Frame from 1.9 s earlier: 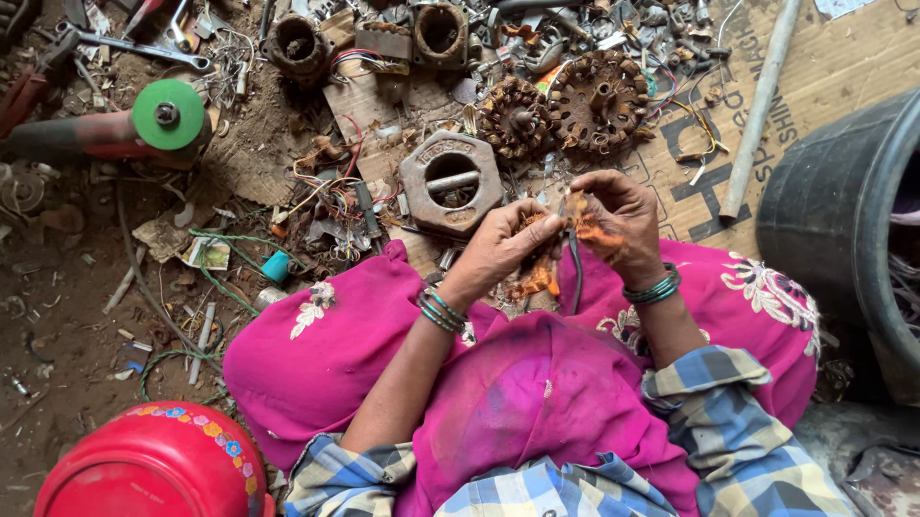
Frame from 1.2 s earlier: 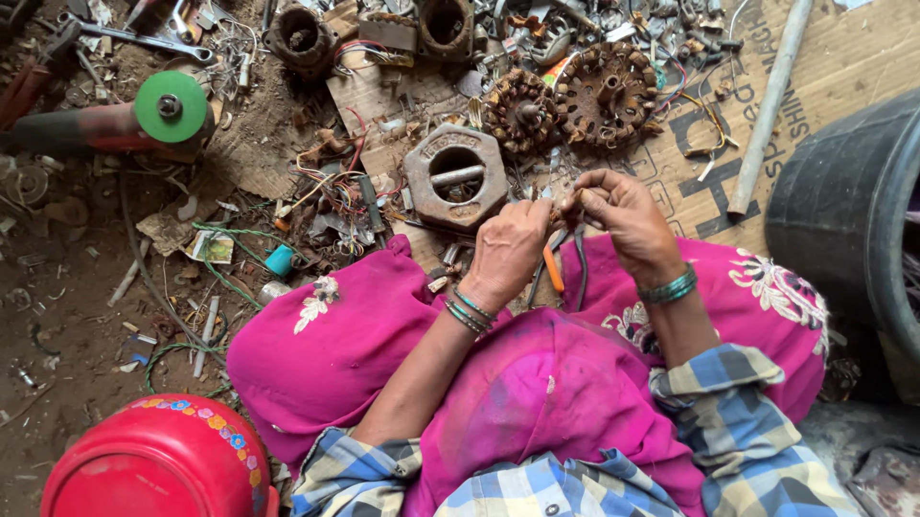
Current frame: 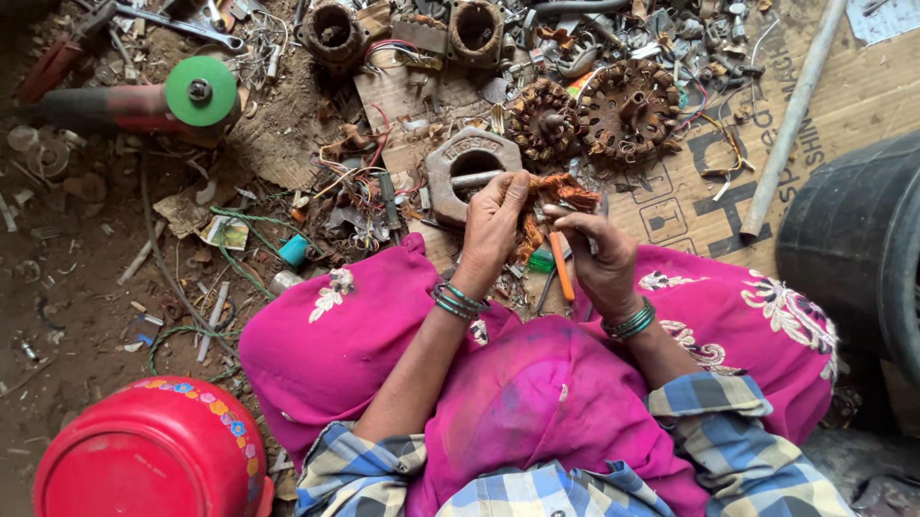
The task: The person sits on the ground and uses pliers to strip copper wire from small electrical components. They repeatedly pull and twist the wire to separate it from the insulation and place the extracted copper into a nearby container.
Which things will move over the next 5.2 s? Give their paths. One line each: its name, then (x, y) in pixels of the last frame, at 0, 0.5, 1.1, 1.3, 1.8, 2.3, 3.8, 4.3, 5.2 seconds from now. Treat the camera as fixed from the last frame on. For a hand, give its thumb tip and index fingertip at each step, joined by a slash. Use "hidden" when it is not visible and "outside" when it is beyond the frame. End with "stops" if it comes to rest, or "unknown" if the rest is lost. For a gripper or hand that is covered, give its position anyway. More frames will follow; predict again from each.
tangled copper wire bundle: (548, 197) (554, 201) (569, 217) (605, 352) (554, 201) (559, 212) (551, 231) (559, 207) (567, 200)
left hand: (521, 175)/(539, 183) (536, 181)/(541, 177) (559, 201)/(567, 217) (594, 281)/(599, 285) (545, 200)/(546, 185) (569, 231)/(560, 186) (556, 249)/(552, 211) (555, 232)/(551, 204) (555, 227)/(550, 204)
right hand: (564, 231)/(560, 222) (577, 214)/(568, 204) (589, 195)/(587, 199) (676, 160)/(662, 159) (631, 163)/(608, 149) (588, 219)/(581, 206) (571, 236)/(569, 217) (565, 221)/(581, 212) (576, 230)/(581, 237)

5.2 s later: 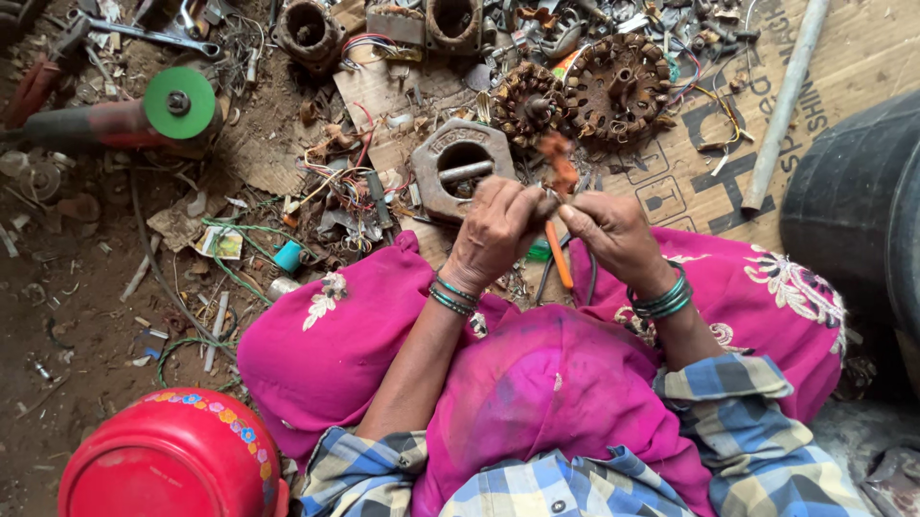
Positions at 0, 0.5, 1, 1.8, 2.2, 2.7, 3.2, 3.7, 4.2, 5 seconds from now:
tangled copper wire bundle: (555, 181) (551, 183) (550, 189) (555, 182) (549, 200) (554, 199) (540, 166) (558, 181) (563, 174) (552, 173)
left hand: (545, 210)/(537, 187) (529, 217)/(541, 191) (552, 223)/(541, 199) (547, 219)/(540, 191) (550, 230)/(537, 208) (540, 218)/(529, 207) (559, 213)/(539, 163) (543, 201)/(541, 182) (542, 191)/(553, 193) (541, 196)/(544, 191)
right hand: (565, 212)/(572, 218) (553, 212)/(552, 191) (560, 195)/(560, 192) (561, 202)/(573, 196) (560, 213)/(568, 216) (553, 222)/(561, 234) (580, 178)/(550, 176) (581, 180)/(560, 183) (582, 180)/(560, 173) (555, 202)/(544, 177)

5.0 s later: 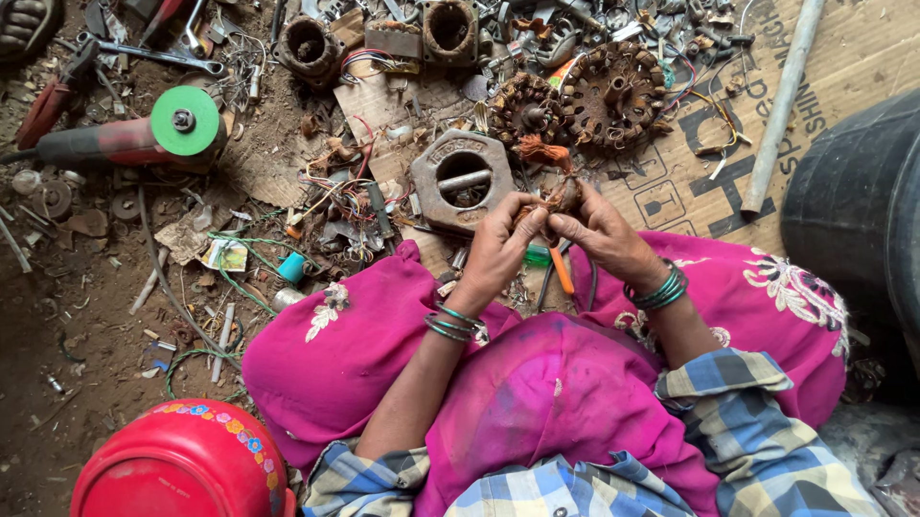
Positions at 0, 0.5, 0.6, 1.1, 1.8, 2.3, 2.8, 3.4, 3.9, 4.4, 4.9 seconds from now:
tangled copper wire bundle: (552, 190) (557, 192) (556, 194) (559, 178) (592, 161) (557, 188) (525, 180) (532, 175) (524, 174) (556, 193) (557, 205)
left hand: (542, 212)/(545, 207) (539, 221)/(544, 206) (523, 204)/(537, 187) (535, 203)/(538, 188) (563, 232)/(567, 225) (531, 197)/(519, 164) (515, 190)/(521, 196) (535, 197)/(527, 190) (510, 185)/(509, 182) (539, 213)/(539, 200) (527, 212)/(539, 228)
right hand: (556, 218)/(545, 193) (569, 218)/(554, 211) (585, 197)/(556, 194) (582, 192)/(564, 179) (628, 166)/(601, 160) (564, 215)/(549, 192) (578, 231)/(569, 232) (603, 199)/(601, 212) (554, 225)/(550, 226) (567, 210)/(548, 210) (566, 228)/(561, 205)

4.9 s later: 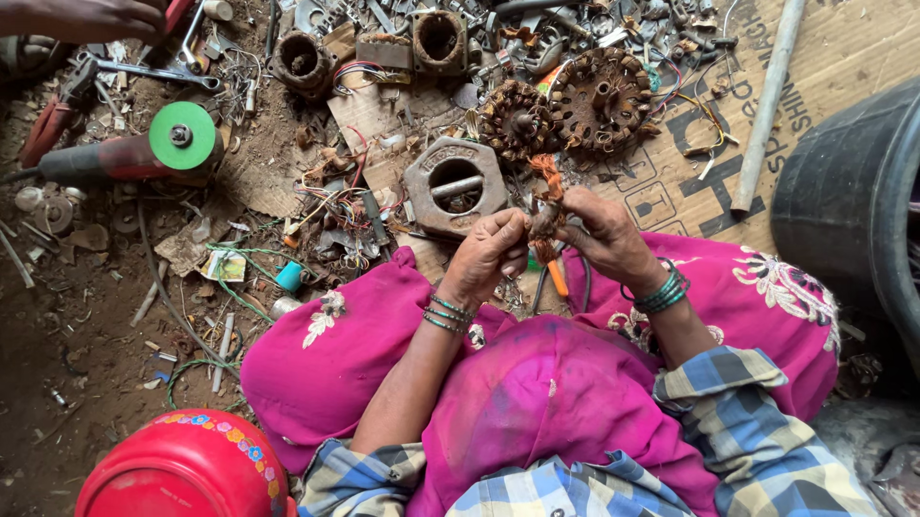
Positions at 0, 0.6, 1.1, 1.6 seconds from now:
left hand: (516, 217)/(528, 232) (534, 208)/(529, 190) (534, 212)/(532, 195) (523, 202)/(517, 197)
right hand: (554, 232)/(548, 209) (560, 214)/(553, 206) (554, 218)/(549, 212) (547, 219)/(542, 211)

